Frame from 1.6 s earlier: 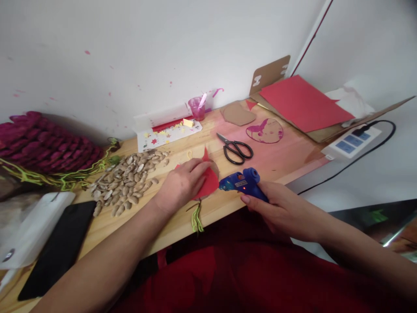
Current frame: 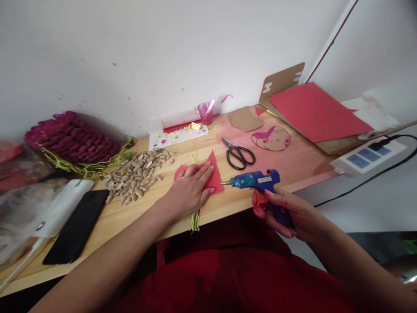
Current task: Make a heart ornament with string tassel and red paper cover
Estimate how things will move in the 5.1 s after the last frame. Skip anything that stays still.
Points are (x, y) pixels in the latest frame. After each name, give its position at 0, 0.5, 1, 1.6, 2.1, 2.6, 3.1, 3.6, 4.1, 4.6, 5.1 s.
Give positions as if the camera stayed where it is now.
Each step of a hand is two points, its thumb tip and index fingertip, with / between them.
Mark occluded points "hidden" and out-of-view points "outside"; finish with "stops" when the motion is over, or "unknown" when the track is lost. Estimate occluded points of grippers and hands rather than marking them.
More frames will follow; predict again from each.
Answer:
blue hot glue gun: (259, 183) (267, 181) (270, 178) (268, 174) (264, 171) (250, 158) (244, 159) (243, 157) stops
left hand: (213, 189)/(214, 167) (217, 174)/(216, 165) (215, 183)/(212, 164) (222, 207)/(216, 179) (215, 187)/(211, 167) (212, 187)/(211, 168) (213, 189)/(211, 166) (208, 198)/(215, 182) (205, 195)/(212, 176) (203, 207)/(214, 195) (210, 174)/(217, 171)
right hand: (263, 190)/(258, 204) (269, 189)/(264, 200) (273, 187)/(267, 197) (268, 184)/(262, 193) (265, 180)/(257, 188) (244, 165)/(240, 167) (240, 165)/(234, 165) (240, 164)/(233, 167) (239, 165)/(233, 167) (238, 163)/(232, 166) (238, 163)/(229, 166)

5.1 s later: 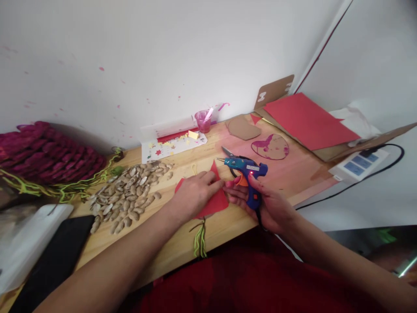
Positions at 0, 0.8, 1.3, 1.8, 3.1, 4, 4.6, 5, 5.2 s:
blue hot glue gun: (248, 170) (240, 171) (237, 170) (238, 171) (240, 173) (241, 173) (246, 177) (248, 182) (250, 184)
left hand: (215, 189)/(221, 184) (211, 193)/(216, 188) stops
right hand: (245, 176)/(237, 180) (236, 179)/(242, 190) (233, 178)/(241, 187) (236, 179)/(244, 188) (238, 182)/(246, 190) (238, 182)/(246, 190) (244, 186)/(252, 195) (246, 192)/(256, 202) (248, 195)/(255, 204)

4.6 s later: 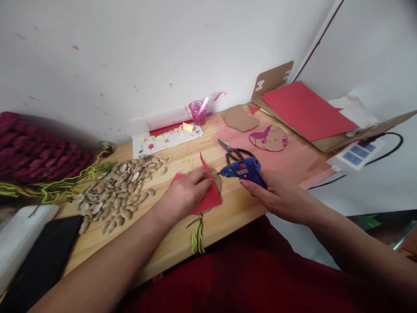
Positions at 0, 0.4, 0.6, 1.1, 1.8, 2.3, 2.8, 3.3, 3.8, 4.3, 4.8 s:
blue hot glue gun: (244, 170) (246, 175) (248, 178) (250, 184) (249, 192) (251, 191) (271, 171) (270, 163) stops
red paper and cardboard heart ornament with tassel: (205, 190) (206, 191) (206, 190) (207, 191) (207, 192) (207, 191) (203, 186) (205, 183) (205, 185) (206, 185) (202, 182)
left hand: (208, 185)/(210, 186) (209, 184)/(211, 184) (210, 184)/(211, 185) (209, 183)/(211, 184) (208, 183)/(212, 183) (208, 183)/(212, 181) (213, 201)/(218, 176) (218, 203)/(224, 177) (216, 204)/(224, 177) (215, 203)/(224, 176) (223, 222)/(233, 194)
right hand: (242, 179)/(250, 189) (245, 185)/(255, 196) (247, 189)/(254, 198) (248, 194)/(253, 201) (248, 204)/(261, 214) (249, 202)/(263, 212) (275, 177)/(266, 192) (273, 167)/(264, 179) stops

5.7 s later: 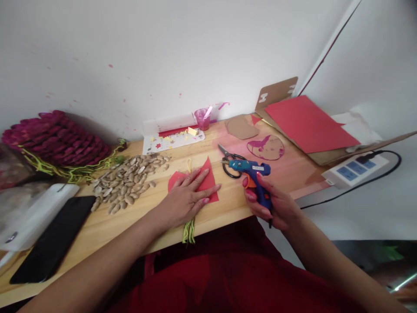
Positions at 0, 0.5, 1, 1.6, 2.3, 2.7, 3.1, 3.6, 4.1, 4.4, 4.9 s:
blue hot glue gun: (254, 170) (251, 173) (244, 182) (242, 189) (246, 179) (248, 178) (248, 178) (252, 177) (256, 176) (249, 176) (245, 181)
red paper and cardboard heart ornament with tassel: (197, 183) (196, 183) (197, 184) (197, 183) (193, 189) (196, 186) (197, 184) (168, 186) (200, 203) (197, 208) (198, 209)
left hand: (208, 200)/(219, 186) (208, 194)/(209, 172) (209, 197)/(214, 178) (211, 197)/(213, 180) (187, 191)/(190, 184) (178, 179)/(168, 175) (173, 171)/(172, 177) (161, 159)/(157, 154) (202, 169)/(210, 161) (177, 179)/(180, 180) (180, 215)/(174, 200)
right hand: (256, 174)/(246, 184) (255, 178)/(245, 187) (236, 199)/(234, 197) (234, 205)/(230, 200) (237, 195)/(235, 191) (239, 194)/(237, 191) (239, 194)/(238, 192) (244, 193)/(240, 190) (246, 192)/(243, 187) (239, 193)/(236, 189) (237, 197)/(232, 196)

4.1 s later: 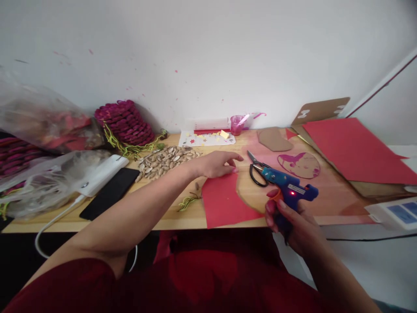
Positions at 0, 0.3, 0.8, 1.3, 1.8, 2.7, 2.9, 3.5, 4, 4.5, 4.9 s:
blue hot glue gun: (289, 187) (280, 186) (274, 189) (261, 200) (271, 189) (279, 179) (281, 172) (255, 169) (234, 168) (229, 169) (228, 169)
red paper and cardboard heart ornament with tassel: (223, 200) (221, 203) (222, 204) (221, 193) (218, 193) (219, 195) (223, 195) (222, 194) (220, 196) stops
left hand: (232, 170)/(240, 164) (209, 172)/(210, 175) (204, 205)/(200, 191) (199, 177)/(200, 177) (201, 172)/(205, 170) (219, 182)/(223, 174) (218, 182)/(225, 179) (211, 201)/(219, 194) (211, 201)/(217, 197) stops
right hand: (276, 199)/(272, 195) (267, 199)/(262, 196) (264, 202)/(258, 201) (256, 214)/(245, 210) (262, 203)/(251, 199) (274, 190)/(264, 190) (273, 183)/(267, 183) (248, 177)/(254, 189) (231, 174)/(248, 186) (226, 175)/(244, 185) (225, 175)/(242, 186)

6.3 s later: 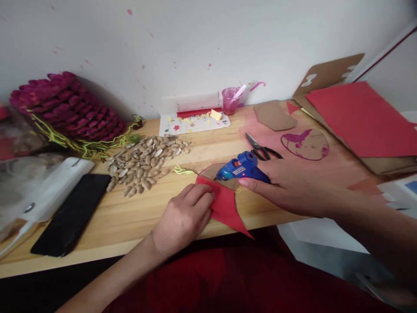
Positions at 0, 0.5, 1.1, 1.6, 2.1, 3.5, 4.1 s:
blue hot glue gun: (241, 168) (256, 172) (267, 178) (279, 163) (270, 160) (301, 213) (321, 191)
left hand: (209, 204)/(215, 199) (208, 203)/(215, 199) (208, 203)/(216, 196) (204, 199)/(213, 196) (200, 197)/(209, 194) (201, 193)/(211, 182) (215, 201)/(221, 182)
right hand: (238, 179)/(251, 186) (254, 183)/(269, 192) (265, 193)/(283, 202) (273, 167)/(269, 175) (267, 162)/(249, 159) (306, 219)/(268, 225) (326, 195)/(303, 214)

